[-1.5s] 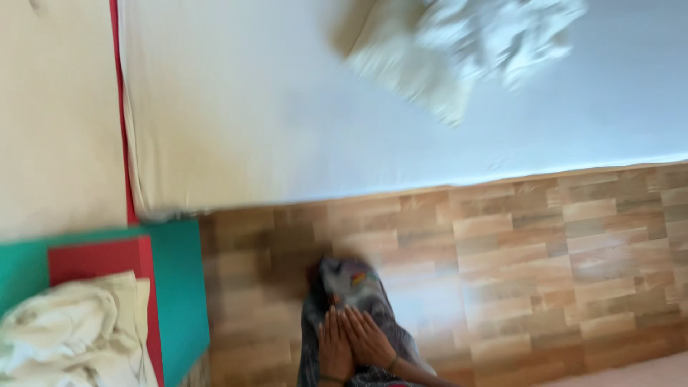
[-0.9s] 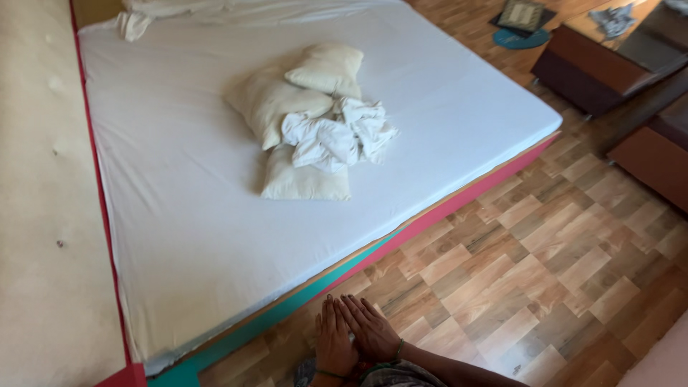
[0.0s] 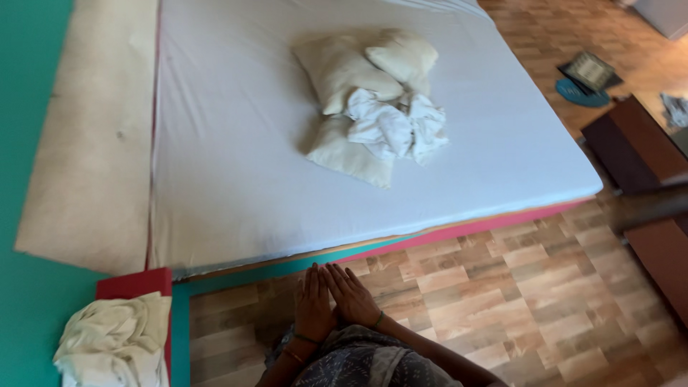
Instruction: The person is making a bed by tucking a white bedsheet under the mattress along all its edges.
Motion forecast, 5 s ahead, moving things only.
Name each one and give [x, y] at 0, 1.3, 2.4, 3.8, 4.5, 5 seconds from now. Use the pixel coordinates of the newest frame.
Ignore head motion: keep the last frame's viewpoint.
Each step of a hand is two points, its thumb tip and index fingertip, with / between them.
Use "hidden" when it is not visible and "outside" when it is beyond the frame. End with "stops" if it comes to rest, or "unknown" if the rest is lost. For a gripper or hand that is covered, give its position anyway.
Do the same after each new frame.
white bedsheet: [296, 118] [296, 118] [296, 118] [296, 118] [296, 118] [222, 63]
left hand: [341, 299]/[320, 268] [321, 279]/[305, 249] [338, 265]/[309, 244] [251, 167]/[222, 154] [238, 162]/[218, 157] [188, 129]/[170, 126]
right hand: [331, 298]/[326, 269] [315, 284]/[308, 249] [332, 271]/[315, 240] [244, 165]/[219, 143] [234, 160]/[216, 149] [182, 123]/[168, 117]

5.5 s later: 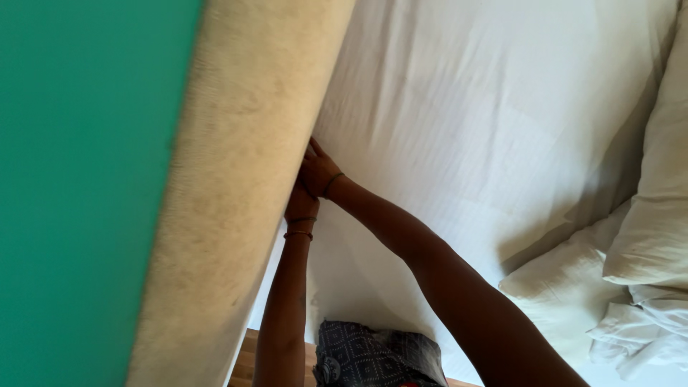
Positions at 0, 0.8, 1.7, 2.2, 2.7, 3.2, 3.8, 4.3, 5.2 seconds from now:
white bedsheet: [451, 140] [480, 143] [481, 107] [462, 108] [458, 111] [435, 129] [356, 246] [359, 259] [341, 277]
left hand: [310, 183]/[291, 167] [330, 154]/[312, 130] [348, 82]/[338, 49] [348, 89]/[322, 56] [336, 85]/[316, 51] [317, 132]/[290, 108] [276, 218]/[253, 198] [265, 235]/[246, 219] [213, 346]/[187, 341]
right hand: [298, 173]/[289, 161] [334, 106]/[327, 83] [342, 30]/outside [325, 31]/outside [334, 80]/[334, 49] [334, 123]/[335, 92] [303, 192]/[297, 168] [274, 258]/[270, 232] [222, 369]/[205, 351]

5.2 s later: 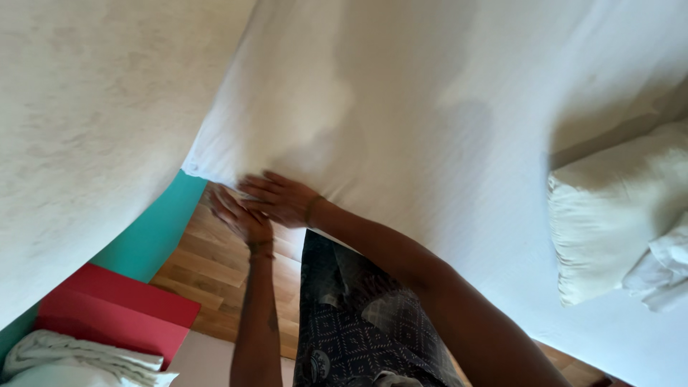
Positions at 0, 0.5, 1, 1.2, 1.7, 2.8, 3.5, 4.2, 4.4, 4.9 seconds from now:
white bedsheet: [419, 129] [403, 145] [414, 154] [415, 155] [439, 170] [448, 191] [443, 199] [478, 223] [488, 221] [459, 206]
left hand: [250, 196]/[217, 186] [325, 176]/[315, 145] [302, 207]/[293, 182] [303, 208]/[296, 183] [337, 224]/[332, 194] [399, 253]/[418, 238] [392, 264]/[403, 245] [434, 269]/[438, 261] [486, 261]/[499, 244] [434, 268]/[458, 265]
right hand: [262, 223]/[240, 200] [324, 187]/[323, 157] [301, 227]/[299, 196] [301, 221]/[302, 194] [329, 228]/[328, 204] [397, 259]/[415, 243] [401, 256]/[402, 246] [433, 286]/[435, 275] [490, 267]/[516, 254] [437, 279]/[458, 264]

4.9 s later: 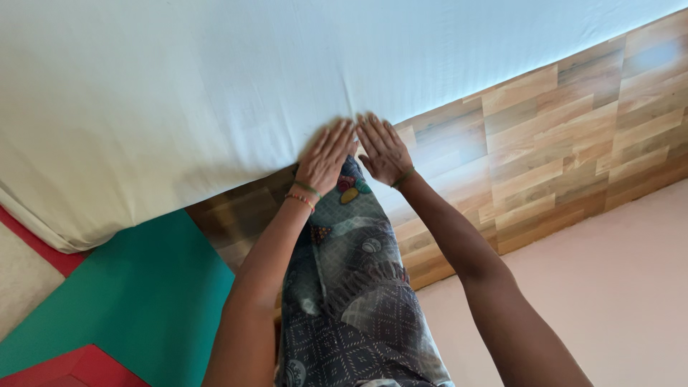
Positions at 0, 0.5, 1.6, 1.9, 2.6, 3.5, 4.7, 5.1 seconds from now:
white bedsheet: [279, 81] [293, 88] [323, 109] [329, 112] [328, 106] [314, 114] [367, 93] [369, 96]
left hand: [339, 152]/[353, 127] [363, 173]/[356, 149] [359, 171]/[352, 143] [396, 151]/[396, 124] [398, 145]/[389, 113] [385, 152]/[372, 143] [417, 162]/[409, 157] [416, 163]/[410, 159]
right hand: [359, 155]/[359, 123] [374, 160]/[371, 138] [375, 166]/[369, 138] [414, 137]/[414, 113] [417, 128]/[407, 102] [388, 152]/[384, 138] [418, 158]/[414, 149] [415, 152]/[411, 145]

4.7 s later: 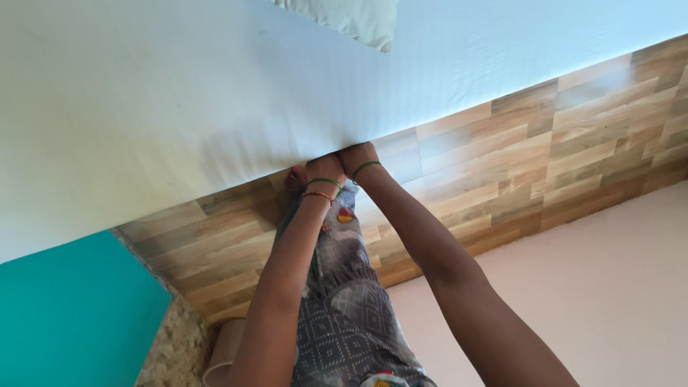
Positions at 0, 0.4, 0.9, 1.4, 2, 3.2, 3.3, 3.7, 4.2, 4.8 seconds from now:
white bedsheet: [290, 86] [291, 89] [331, 99] [352, 91] [370, 77] [376, 73] [374, 76] [402, 51] [428, 39] [431, 54]
left hand: [340, 162]/[334, 155] [339, 163]/[334, 157] [364, 158]/[345, 139] [421, 132]/[406, 100] [395, 136]/[386, 135] [419, 149]/[408, 120] [420, 138]/[410, 109] [422, 142]/[414, 130] [428, 143]/[417, 132] [431, 140]/[417, 120]
right hand: [343, 158]/[342, 148] [339, 151]/[337, 144] [369, 156]/[362, 127] [421, 131]/[421, 98] [395, 133]/[393, 128] [430, 137]/[428, 106] [429, 129]/[427, 102] [426, 138]/[423, 124] [426, 129]/[427, 123] [437, 134]/[437, 102]

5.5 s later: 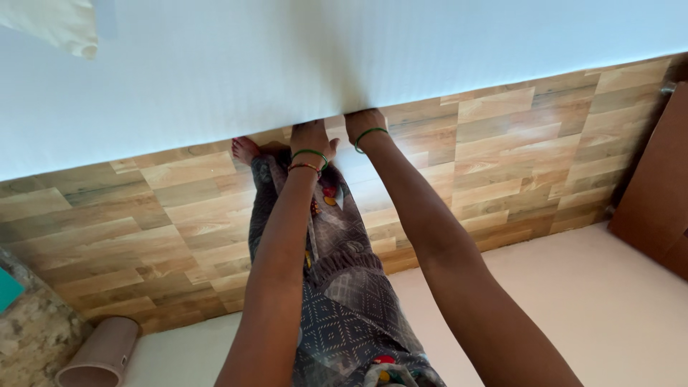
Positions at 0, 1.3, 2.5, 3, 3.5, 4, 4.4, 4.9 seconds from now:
white bedsheet: [323, 59] [318, 56] [373, 36] [395, 48] [395, 41] [395, 30] stops
left hand: [338, 141]/[316, 110] [352, 149]/[343, 120] [372, 136]/[360, 135] [409, 129]/[399, 100] [419, 120]/[397, 105] [422, 121]/[397, 107] [407, 120]/[397, 92] [445, 115]/[432, 84]
right hand: [356, 124]/[351, 115] [378, 130]/[380, 95] [380, 125]/[383, 120] [428, 123]/[430, 87] [430, 113]/[427, 98] [430, 115]/[423, 98] [434, 115]/[434, 85] [465, 100]/[461, 79]

